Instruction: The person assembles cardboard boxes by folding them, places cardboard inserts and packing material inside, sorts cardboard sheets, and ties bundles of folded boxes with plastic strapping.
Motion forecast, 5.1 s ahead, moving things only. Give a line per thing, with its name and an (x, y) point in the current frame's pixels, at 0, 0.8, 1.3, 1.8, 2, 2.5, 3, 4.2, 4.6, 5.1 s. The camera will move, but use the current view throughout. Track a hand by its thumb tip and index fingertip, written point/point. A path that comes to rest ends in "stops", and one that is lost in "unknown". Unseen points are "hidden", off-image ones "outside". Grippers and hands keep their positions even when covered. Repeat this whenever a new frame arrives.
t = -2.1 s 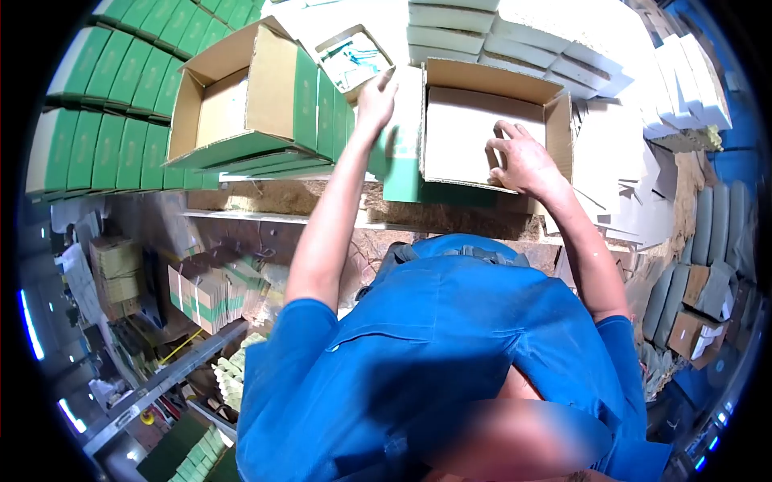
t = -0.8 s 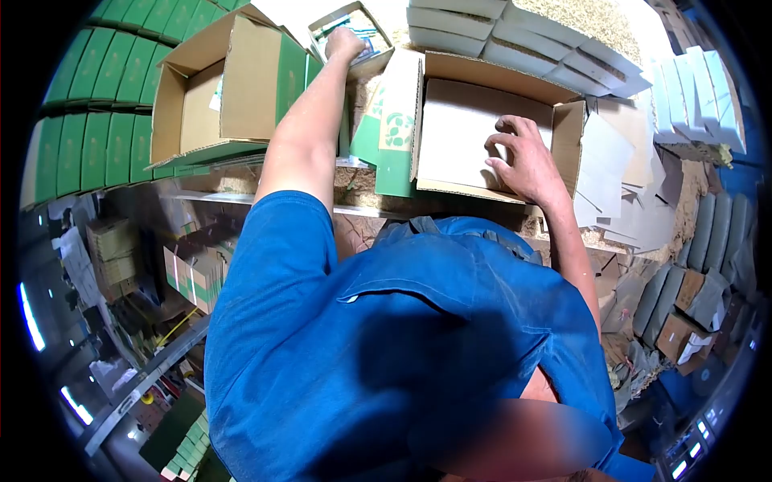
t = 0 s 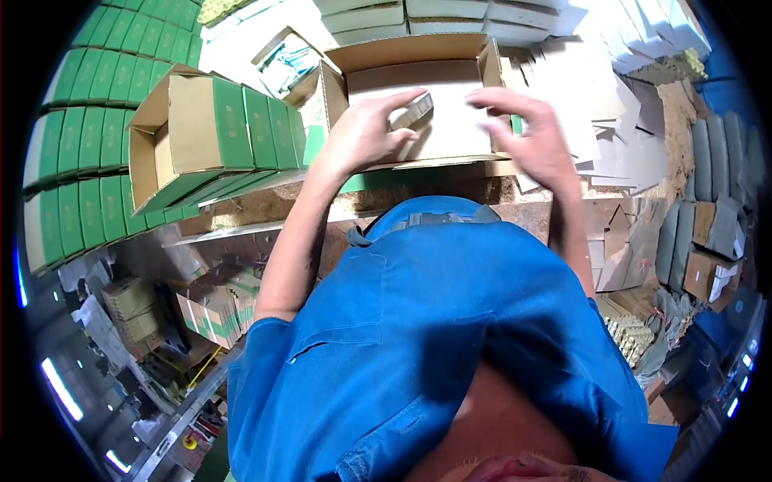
green and brown cardboard box: (416, 106) (408, 109) (413, 98) (179, 99) (145, 160) (137, 153) (138, 143) stops
green and brown cardboard box: (312, 152) (312, 152) (312, 152) (312, 152) (312, 152) (312, 152) (400, 120) (415, 119) (412, 132) (419, 128)
left hand: (404, 129)/(419, 80) (372, 141)/(361, 101) (308, 165)/(301, 137) (119, 211)/(138, 181) (134, 214)/(144, 191) (132, 210)/(145, 184) (140, 242)/(157, 208) (310, 151)/(299, 141) (267, 141)/(287, 136) (300, 170)/(306, 154)
right hand: (485, 121)/(475, 101) (453, 113)/(464, 80) (479, 112)/(465, 104) (250, 60)/(245, 60) (179, 126)/(206, 102) (176, 139)/(221, 129) (355, 74)/(364, 54) (549, 73)/(558, 57) (542, 56)/(553, 49) (554, 76)/(556, 50)

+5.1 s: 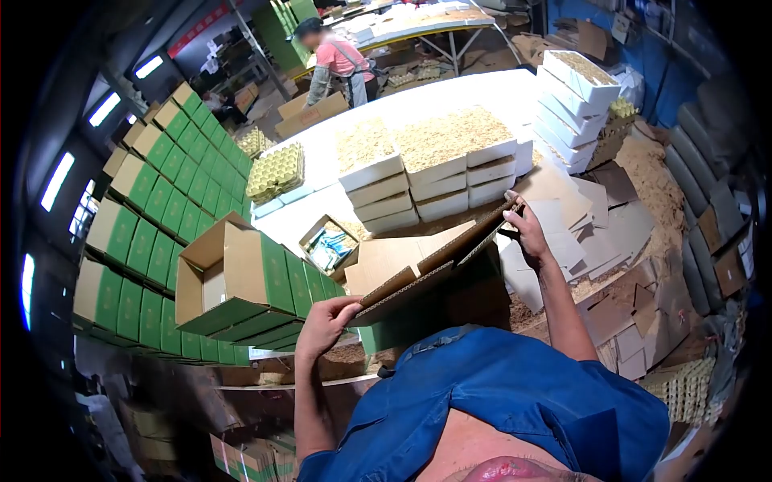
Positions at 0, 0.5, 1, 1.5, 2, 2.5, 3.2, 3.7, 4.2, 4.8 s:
green and brown cardboard box: (432, 275) (421, 261) (420, 268) (412, 270) (423, 278) (419, 267) (416, 287) stops
white foam tray filled with husks: (368, 151) (368, 151) (368, 151) (368, 151) (368, 151) (368, 151) (368, 151) (368, 151) (366, 159) (389, 172)
left hand: (360, 311)/(362, 303) (374, 271)/(356, 238) (395, 318)/(398, 285) (394, 289)/(359, 261) (392, 289)/(373, 263) (349, 251)/(356, 241) (362, 283)/(371, 286) (379, 296)/(369, 279) stops
right hand: (507, 213)/(506, 193) (457, 219)/(452, 201) (441, 234)/(440, 221) (440, 204)/(433, 191) (490, 260)/(480, 237) (467, 261)/(478, 237) (441, 235)/(441, 224) (398, 175)/(415, 163) (384, 154)/(391, 153) (412, 160)/(413, 165)

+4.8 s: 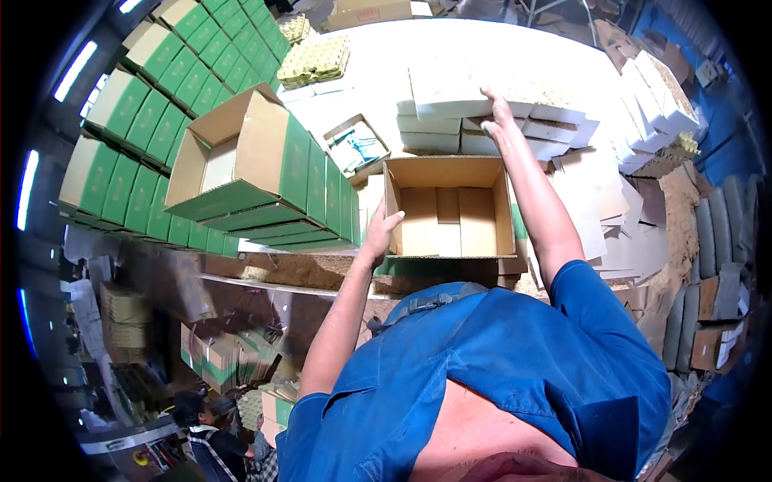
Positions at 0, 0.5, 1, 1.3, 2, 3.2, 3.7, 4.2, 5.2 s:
green and brown cardboard box: (449, 213) (449, 211) (434, 239) (442, 247) (452, 205) (435, 205) stops
white foam tray filled with husks: (451, 89) (496, 113) (476, 201) (450, 189) (453, 204) (453, 204) (453, 204) (453, 204) hidden
brown cardboard insert sheet: hidden hidden hidden hidden hidden (590, 188) (498, 214) (475, 219) (442, 212)
small blue and white packet: hidden hidden hidden hidden hidden hidden hidden (347, 136) (361, 108)
left hand: (401, 213)/(398, 194) (400, 213)/(397, 193) (396, 207)/(400, 197) (383, 203)/(395, 197) (394, 201)/(399, 200) (374, 168)/(372, 164) (348, 133)/(346, 135) (348, 134)/(344, 133) (364, 105)/(355, 109)
right hand: (482, 86)/(478, 92) (559, 113)/(545, 109) (535, 158)/(526, 161) (492, 141)/(485, 150) (501, 157)/(489, 145) (606, 196)/(604, 186) (551, 185)/(543, 184) (522, 183)/(519, 184) (492, 212)/(502, 187)

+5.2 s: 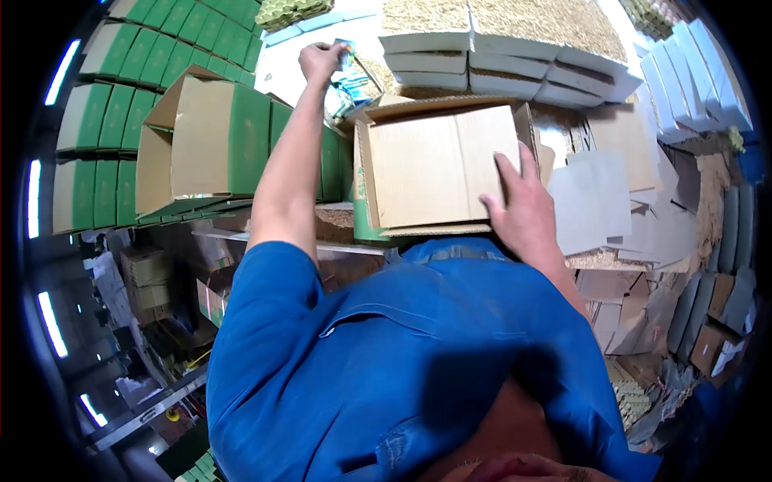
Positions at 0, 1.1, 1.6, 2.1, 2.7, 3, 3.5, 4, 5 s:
green and brown cardboard box: (444, 171) (448, 176) (447, 169) (437, 167) (333, 55) (184, 126) (174, 134) (168, 126) (168, 126)
green and brown cardboard box: hidden hidden hidden hidden (284, 272) (284, 272) (284, 272) (427, 182) (454, 195)
small blue and white packet: (341, 49) (450, 191) (456, 189) hidden hidden hidden hidden hidden hidden
left hand: (344, 46)/(335, 51) (440, 212)/(470, 174) (373, 172)/(372, 144) (406, 201)/(390, 155) (165, 245)/(162, 232) (156, 215)/(157, 198) (169, 220)/(172, 200) (158, 223)/(164, 200) (354, 201)/(344, 185)
right hand: (493, 194)/(510, 162) (518, 209)/(521, 182) (532, 183)/(532, 159) (486, 172)/(503, 137) (400, 99)/(381, 76) (183, 121)/(215, 111) (181, 145)/(183, 99) (509, 169)/(524, 147) (598, 151)/(592, 136)

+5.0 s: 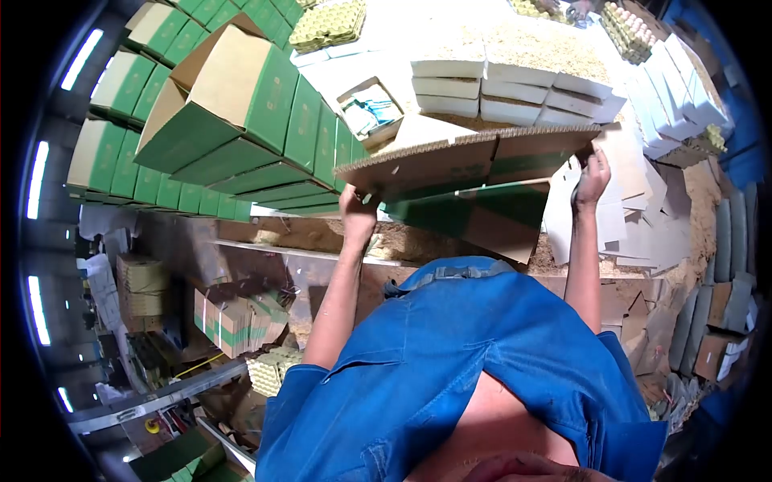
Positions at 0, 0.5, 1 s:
green and brown cardboard box: (476, 181) (469, 178) (492, 184)
left hand: (384, 194)/(377, 178) (360, 170)/(373, 167) (387, 202)/(397, 197)
right hand: (590, 148)/(584, 138) (559, 137)/(575, 127) (578, 132)/(581, 119)

